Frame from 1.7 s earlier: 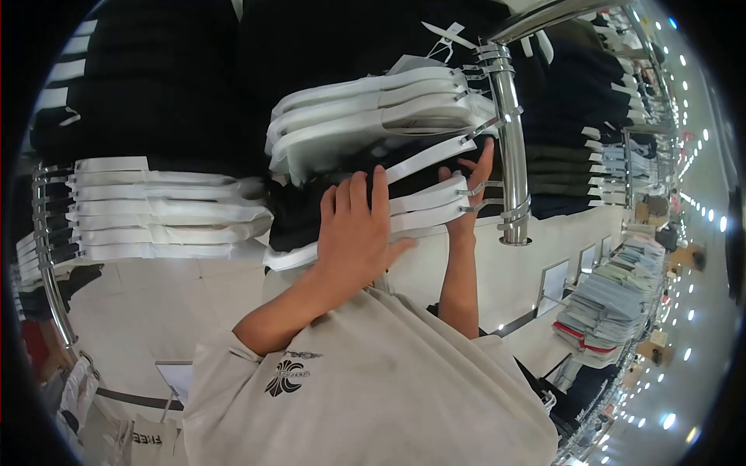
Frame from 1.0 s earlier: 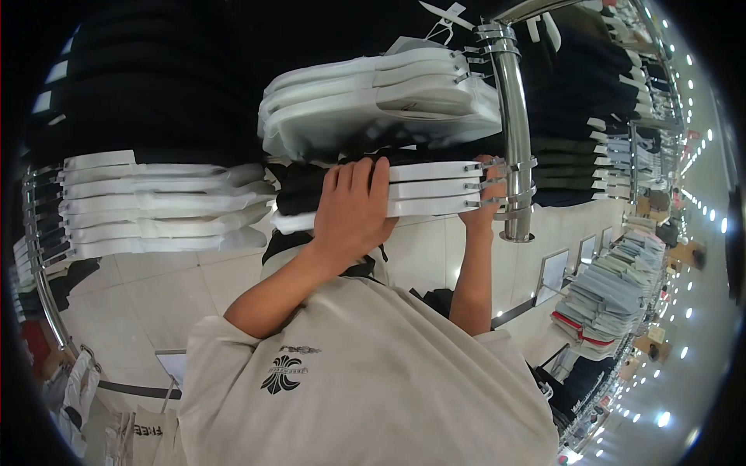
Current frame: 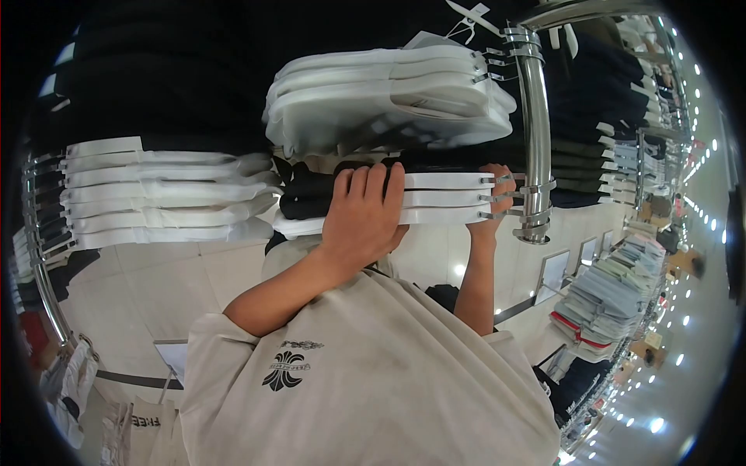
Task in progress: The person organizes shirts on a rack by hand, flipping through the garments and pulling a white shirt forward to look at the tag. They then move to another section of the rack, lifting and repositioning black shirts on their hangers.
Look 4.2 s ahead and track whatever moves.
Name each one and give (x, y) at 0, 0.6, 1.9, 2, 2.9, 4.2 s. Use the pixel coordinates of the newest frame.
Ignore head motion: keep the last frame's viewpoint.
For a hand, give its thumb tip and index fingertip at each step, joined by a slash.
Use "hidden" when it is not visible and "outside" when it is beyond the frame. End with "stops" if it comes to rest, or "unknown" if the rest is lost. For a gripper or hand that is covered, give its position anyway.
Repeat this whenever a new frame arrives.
white shirt on hanger: (390, 101) (390, 101) (390, 101) (390, 101) (402, 155) (390, 161)
white shirt on hanger: (389, 72) (389, 72) (389, 72) (389, 72) (389, 72) (394, 94)
left hand: (396, 222)/(400, 167) (395, 218)/(399, 163) (409, 207)/(369, 134) (397, 173)/(360, 104) (398, 174)/(373, 164) (353, 131)/(359, 76)

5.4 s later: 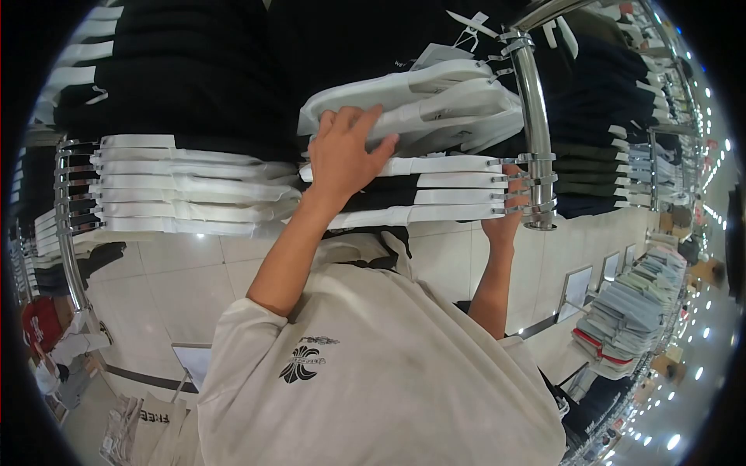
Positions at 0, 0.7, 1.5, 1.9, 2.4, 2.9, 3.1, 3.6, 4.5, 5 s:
white shirt on hanger: (410, 119) (408, 153) stops
white shirt on hanger: (404, 85) (404, 85) (391, 104) (398, 103) (402, 101) (405, 101) (406, 100) (406, 101) (414, 137) (410, 136)
left hand: (394, 144)/(379, 116) (400, 169)/(375, 158) (326, 138)/(304, 105) (330, 131)/(310, 106) (333, 129)/(313, 110) (331, 128)/(310, 111) (332, 131)/(312, 112) (334, 134)/(315, 114) (395, 149)/(370, 143) (381, 139)/(364, 147)

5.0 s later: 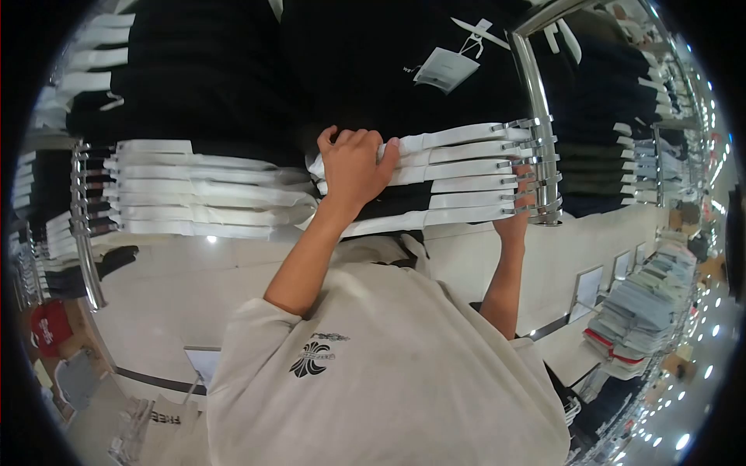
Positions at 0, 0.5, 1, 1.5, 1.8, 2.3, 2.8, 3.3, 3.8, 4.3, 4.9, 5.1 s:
bunch of black and white shirts on hangers: (422, 204) (407, 188) (425, 212) (422, 223) (416, 223) (417, 222) (423, 209) (500, 189) (539, 185) (534, 193) (520, 180) (515, 189)
white shirt on hanger: (421, 140) (480, 126) stops
white paper hang tag: (446, 70) (466, 69) (434, 84) (435, 82) (438, 73) (457, 90) (442, 82) (472, 73) stops
left hand: (393, 143)/(376, 151) (438, 71)/(413, 47) (412, 73)/(407, 74) (397, 66)/(407, 93) (397, 62)/(405, 73) (428, 84)/(420, 90) (417, 96)/(429, 80) (455, 177)/(433, 142) (519, 223)/(472, 206) (489, 187)/(470, 180) (485, 168)/(464, 134) (482, 169)/(452, 133)
right hand: (487, 195)/(507, 170) (477, 186)/(502, 159) (491, 183)/(507, 153) (496, 179)/(506, 159) (495, 179)/(507, 164) (489, 176)/(501, 160) (505, 176)/(506, 155) (473, 180)/(492, 148) (518, 201)/(529, 185) (524, 223)/(527, 206) (548, 185)/(553, 176) (514, 206)/(524, 181)

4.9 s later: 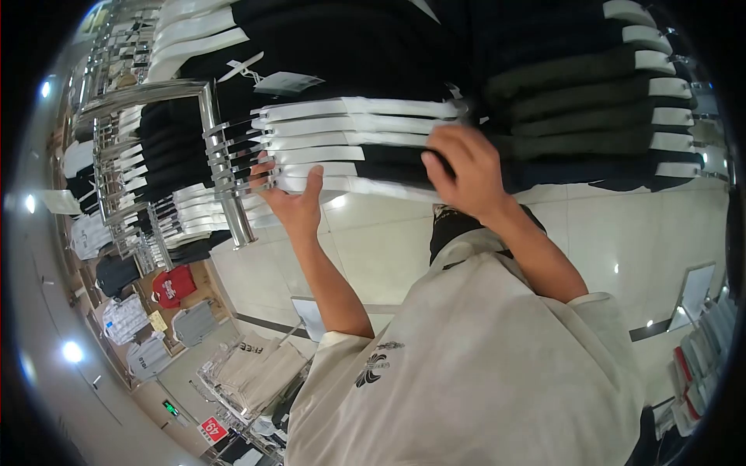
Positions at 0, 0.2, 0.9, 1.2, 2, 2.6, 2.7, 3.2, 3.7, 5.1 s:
black shirt on white hanger: (340, 61) (340, 61) (340, 61) (316, 90) (297, 97) (292, 66) (292, 65) (304, 53) (296, 55) (303, 55)
black shirt on white hanger: (332, 29) (332, 29) (332, 29) (332, 29) (332, 29) (332, 29) (306, 37) (311, 11) (310, 14) (311, 54)
black shirt on white hanger: (326, 9) (326, 9) (326, 9) (326, 9) (326, 9) (299, 15) (303, 14) outside outside (302, 1)
left hand: (320, 168)/(265, 159) (317, 170)/(255, 165) (361, 153)/(276, 189) (360, 195)/(297, 189) (241, 45)/(234, 26) (241, 51)/(237, 38) (240, 53)/(239, 42) (256, 67)/(265, 35) (248, 65)/(260, 38) (251, 78)/(265, 34)
right hand: (426, 159)/(432, 143) (393, 194)/(400, 160) (384, 112)/(390, 76) (315, 122)/(325, 90) (297, 123)/(307, 91) (301, 8)/outside (302, 1)/outside outside outside outside

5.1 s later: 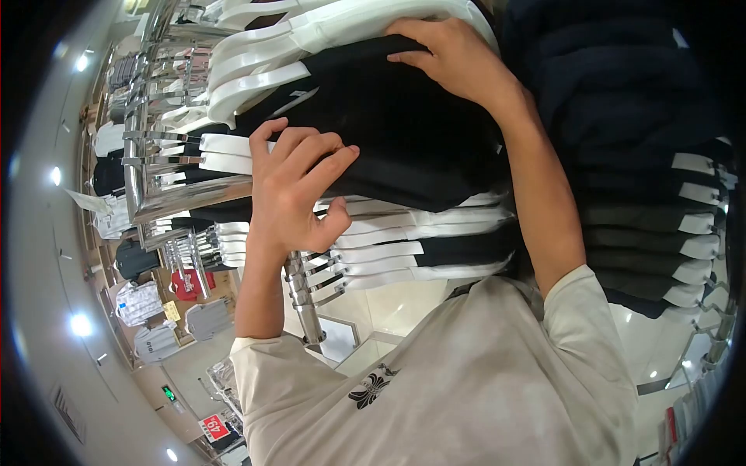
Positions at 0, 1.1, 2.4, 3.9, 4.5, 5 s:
black shirt on white hanger: (390, 167) (387, 159) (388, 193) stops
black shirt on white hanger: (379, 82) (379, 115) (390, 182) (390, 182) (390, 182) hidden
white T-shirt on hanger: (350, 31) (364, 67) (348, 132) (356, 150) (370, 150) (374, 161)
cream shirt on hanger: (356, 44) (356, 44) (356, 44) (350, 108) (359, 122) (365, 128)
cream buttoned shirt on hanger: (353, 33) (353, 33) (353, 33) (355, 70) (359, 63) (365, 69)
left hand: (333, 203)/(350, 154) (339, 198)/(348, 138) (376, 193)/(336, 113) (377, 181)/(344, 101) (372, 178)/(340, 118) (370, 179)/(343, 124)
right hand: (394, 57)/(387, 34) (401, 127)/(389, 90) (399, 143)/(422, 146) (395, 133)/(400, 125) (418, 87)/(403, 68) (414, 80)/(416, 57)

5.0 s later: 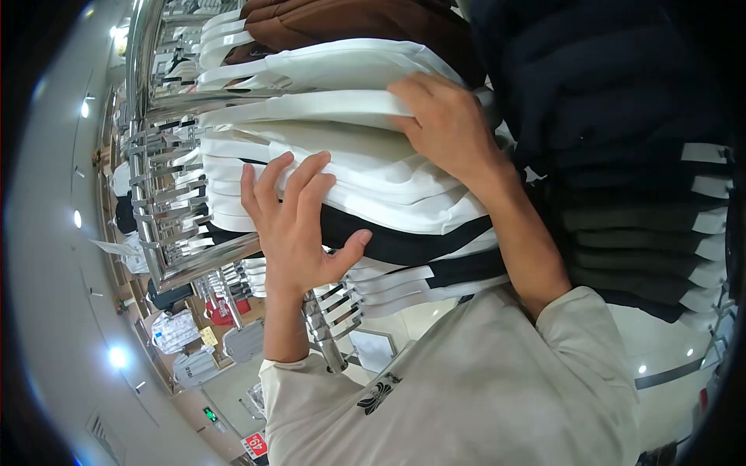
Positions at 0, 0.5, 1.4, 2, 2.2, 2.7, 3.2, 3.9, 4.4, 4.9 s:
cream buttoned shirt on hanger: (350, 107) (340, 100) (345, 112) (351, 141) (354, 136) stops
pale collared shirt on hanger: (356, 64) (356, 64) (356, 64) (356, 64) (356, 64) (341, 61) (337, 50) (335, 77) (332, 100) (332, 100)
brown shirt on hanger: (367, 28) (367, 28) (367, 28) (367, 28) (367, 28) (367, 28) (367, 28) (367, 28) (310, 68) (318, 66)
left hand: (365, 227)/(329, 179) (361, 226)/(329, 176) (361, 227)/(329, 171) (367, 222)/(338, 149) stops
right hand: (397, 113)/(393, 90) (393, 95)/(390, 65) (395, 129)/(387, 91) (403, 264)/(370, 152) (388, 158)/(385, 102) (379, 25)/(382, 12) outside (368, 46)/(363, 12) (364, 69)/(374, 41) (369, 64)/(375, 54)

